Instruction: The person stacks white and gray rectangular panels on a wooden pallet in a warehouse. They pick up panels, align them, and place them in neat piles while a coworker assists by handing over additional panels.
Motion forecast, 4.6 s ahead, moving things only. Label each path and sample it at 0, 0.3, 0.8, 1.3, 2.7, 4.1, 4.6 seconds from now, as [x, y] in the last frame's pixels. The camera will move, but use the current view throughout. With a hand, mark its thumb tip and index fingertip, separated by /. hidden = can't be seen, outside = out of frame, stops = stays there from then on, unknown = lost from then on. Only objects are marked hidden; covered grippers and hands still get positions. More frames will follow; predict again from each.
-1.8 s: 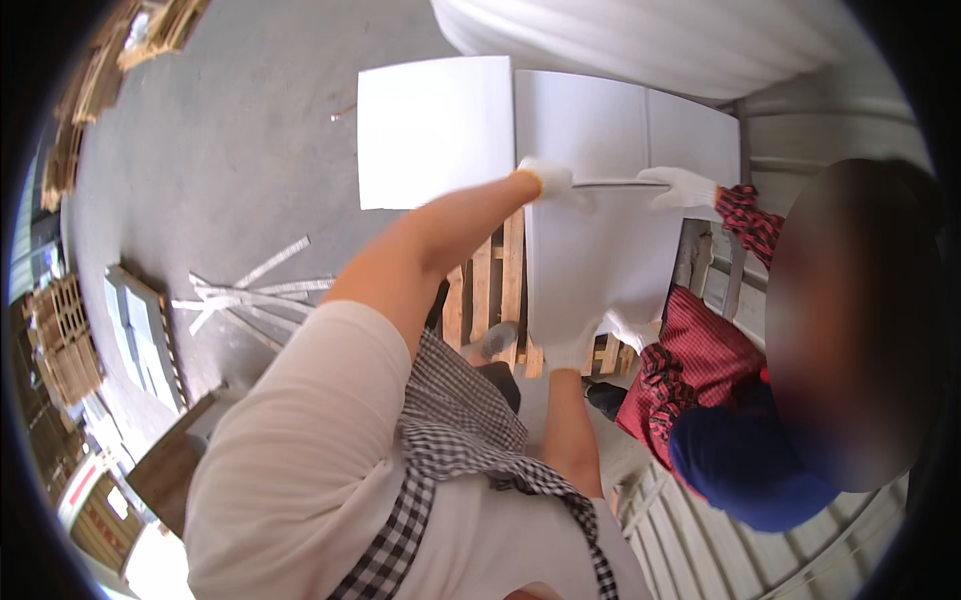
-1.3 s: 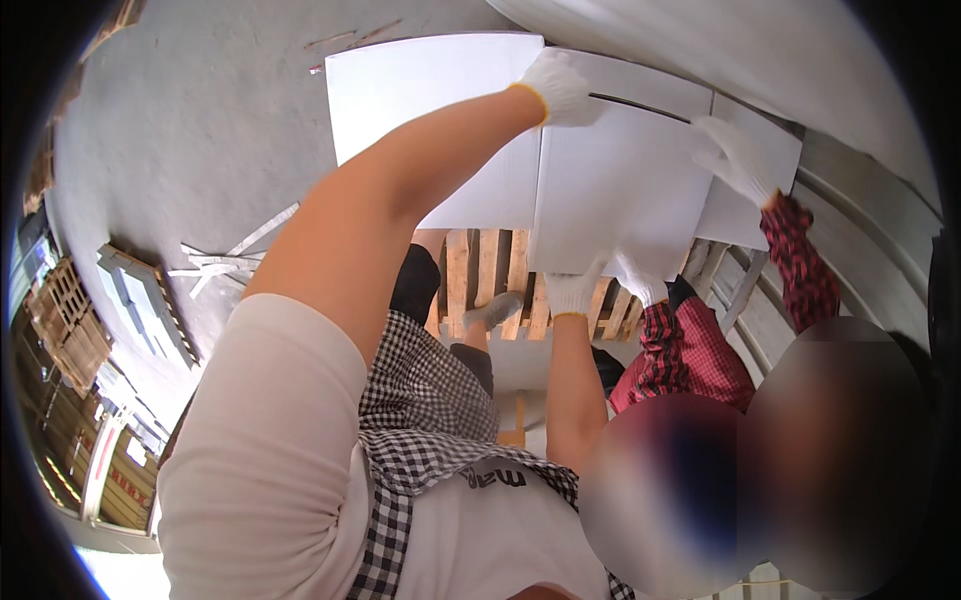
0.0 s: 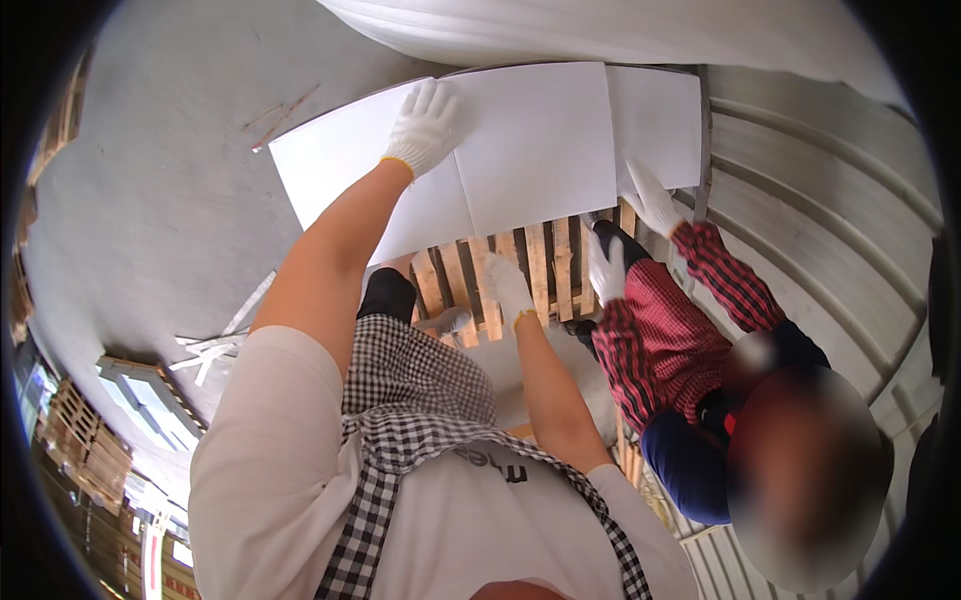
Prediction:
left hand: [461, 131]/[457, 94] [386, 228]/[375, 205] [486, 267]/[465, 249] [496, 329]/[486, 309] [528, 502]/[529, 493] [531, 505]/[537, 494] [545, 507]/[546, 495]
right hand: [488, 264]/[485, 259] [488, 324]/[486, 319] [468, 395]/[465, 389] [432, 412]/[425, 406] [527, 518]/[526, 523] [480, 518]/[469, 507] [481, 524]/[471, 511]

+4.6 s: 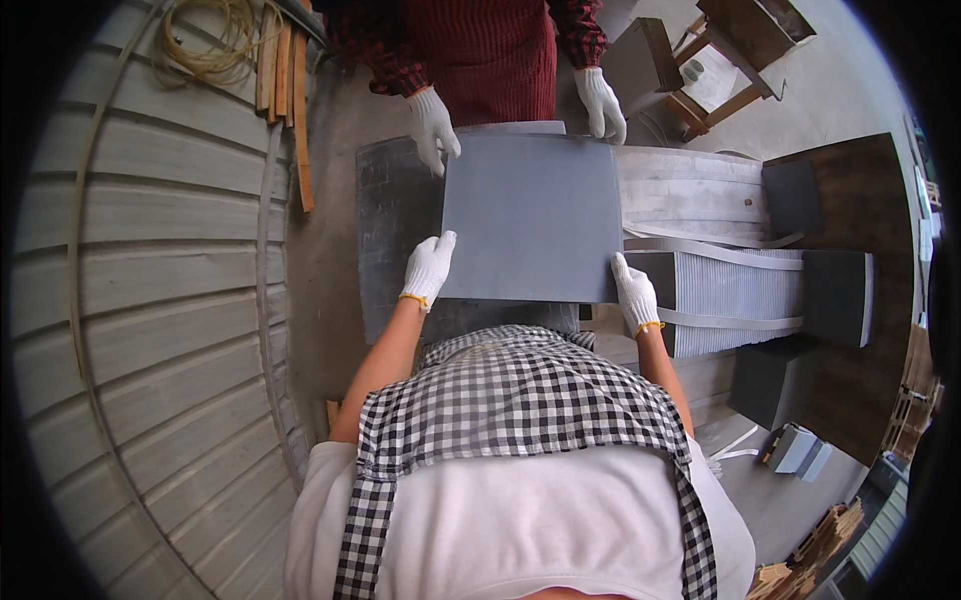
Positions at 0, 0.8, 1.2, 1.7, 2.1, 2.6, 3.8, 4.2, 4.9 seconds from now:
gray square panel: [532, 217] [394, 243] [381, 243] [397, 245] [370, 245] stops
gray square panel: hidden [528, 221] [528, 221] [528, 221] [528, 221] [528, 221] [527, 225] [540, 215] [485, 193]
left hand: [450, 231]/[443, 257] [320, 263]/[328, 286] [315, 255]/[321, 273] [328, 255]/[337, 270] [363, 250]/[346, 243] [446, 306]/[431, 287] [469, 274]/[452, 289] [481, 279]/[466, 299] [505, 229]/[484, 197]
right hand: [616, 254]/[616, 278] [444, 296]/[455, 296] [410, 287]/[424, 291] [384, 336]/[379, 313] [403, 291]/[401, 259] [428, 196]/[433, 161] [605, 256]/[611, 260] [622, 235]/[620, 242] [556, 265]/[586, 268]

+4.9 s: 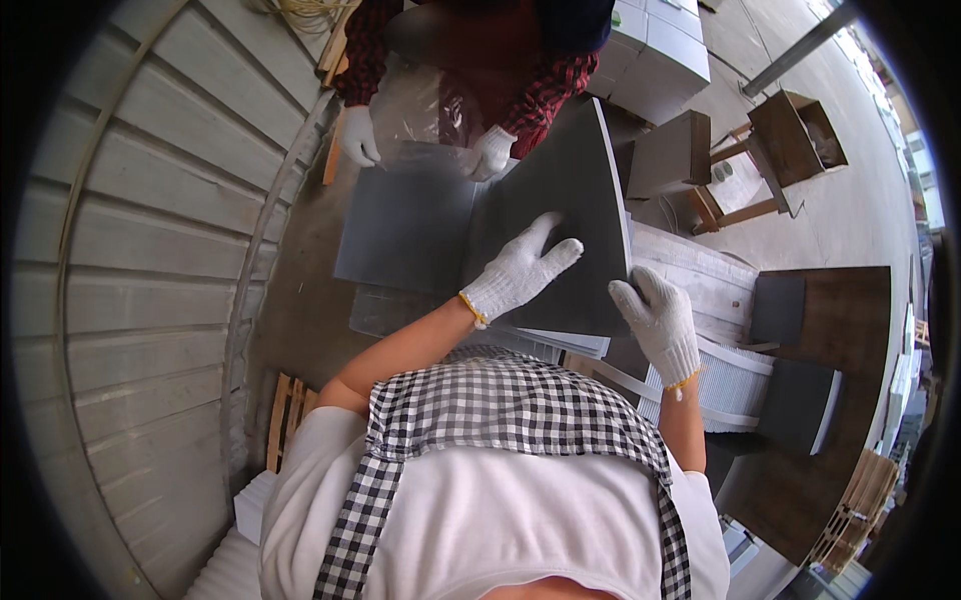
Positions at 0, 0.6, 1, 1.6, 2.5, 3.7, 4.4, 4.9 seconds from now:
gray square panel: [562, 213] [480, 211] [477, 247] [432, 250] [408, 231] [410, 231] [412, 223] [412, 223]
left hand: [579, 247]/[553, 217] [504, 237]/[477, 234] [449, 261]/[452, 260] [373, 265]/[380, 259] [361, 228]/[368, 233] [362, 226]/[362, 239] [422, 247]/[410, 248] [471, 300]/[456, 306]
right hand: [614, 288]/[634, 299] [518, 286]/[514, 277] [543, 270]/[540, 269] [522, 266]/[519, 273] [464, 246]/[462, 255] [428, 268]/[464, 254] [481, 255]/[493, 249] [598, 318]/[616, 322]

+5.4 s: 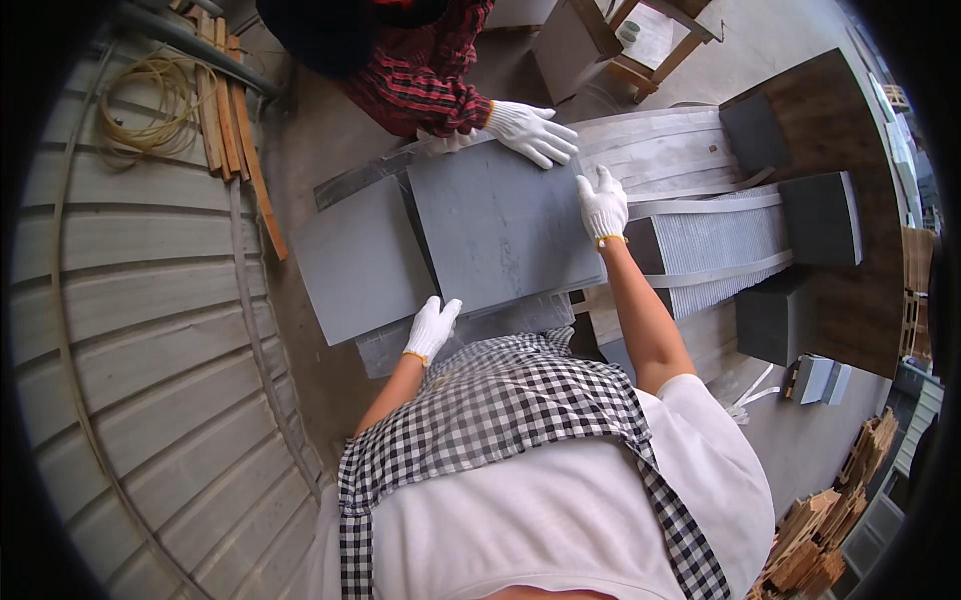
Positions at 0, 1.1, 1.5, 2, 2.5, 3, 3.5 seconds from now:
left hand: [458, 302]/[444, 316] [436, 307]/[436, 315] [457, 287]/[440, 299] [435, 283]/[424, 302] [440, 280]/[429, 301] [433, 257]/[431, 281] [423, 249]/[424, 274]
right hand: [579, 178]/[601, 167] [599, 172]/[600, 168] [585, 209]/[590, 202] [494, 246]/[507, 215] [471, 267]/[476, 230] [590, 212]/[593, 203] [593, 219]/[580, 234]

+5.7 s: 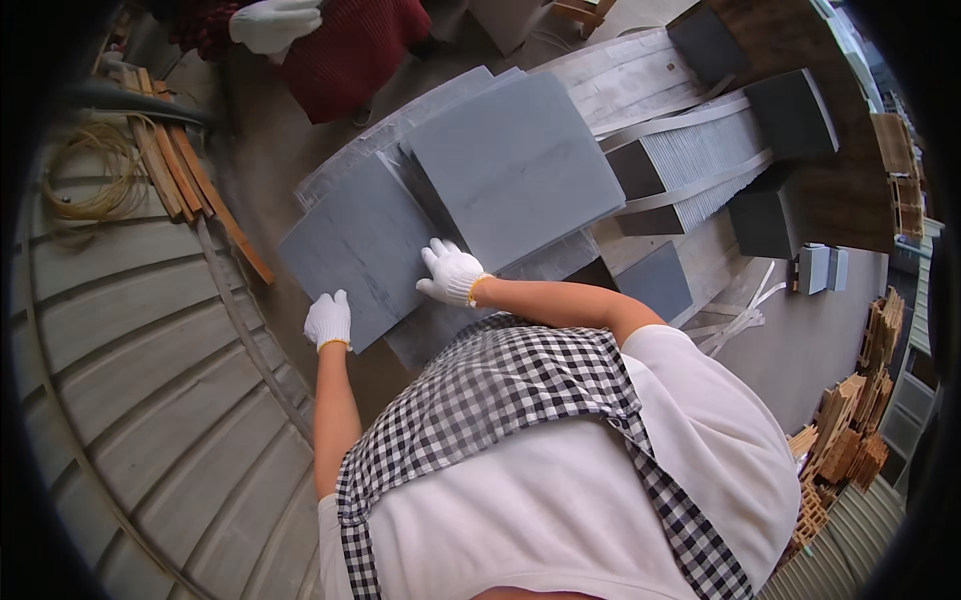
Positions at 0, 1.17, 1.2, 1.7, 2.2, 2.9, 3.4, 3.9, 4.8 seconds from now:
gray square panel: [514, 165] [514, 165] [514, 165] [514, 165] [509, 163] [536, 167] [555, 146] [542, 150] [436, 253]
left hand: [342, 289]/[332, 306] [492, 257]/[457, 265] [491, 257]/[457, 265] [495, 258]/[462, 267] [491, 253]/[466, 265] [528, 249]/[513, 267] [533, 236]/[518, 252] [539, 184]/[511, 183] [391, 289]/[390, 273]
right hand: [424, 287]/[431, 256] [499, 227]/[492, 186] [487, 227]/[478, 186] [492, 112]/[496, 81] [581, 162]/[594, 146] [592, 139]/[603, 143] [629, 120]/[639, 133] [597, 163]/[622, 169] [498, 193]/[499, 205]

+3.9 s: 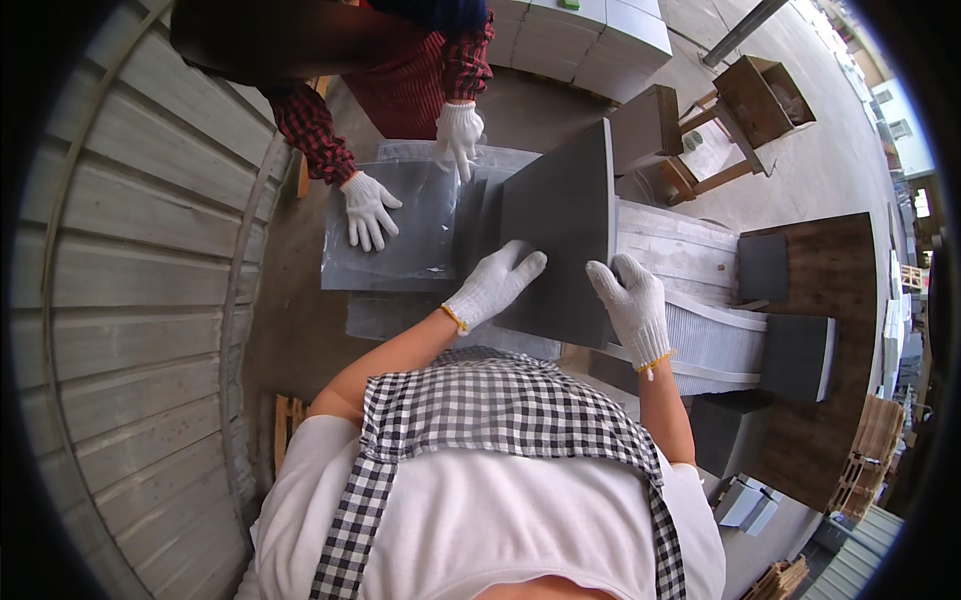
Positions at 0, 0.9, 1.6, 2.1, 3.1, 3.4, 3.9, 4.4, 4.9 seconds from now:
gray square panel: [560, 232] [437, 253] [435, 249] [378, 223] [400, 219] stops
left hand: [542, 259]/[525, 251] [388, 248]/[396, 239] [376, 253]/[371, 258] [323, 225]/[324, 237] [337, 228]/[323, 244] [335, 233]/[317, 248] [337, 240]/[316, 248] [346, 255]/[331, 262] [356, 255]/[343, 261]
right hand: [592, 267]/[609, 286] [512, 257]/[507, 270] [519, 252]/[516, 258] [446, 234]/[451, 241] [474, 204]/[501, 183] [471, 221]/[495, 196] [472, 209]/[498, 185] [464, 216]/[496, 199] [467, 210]/[495, 197]

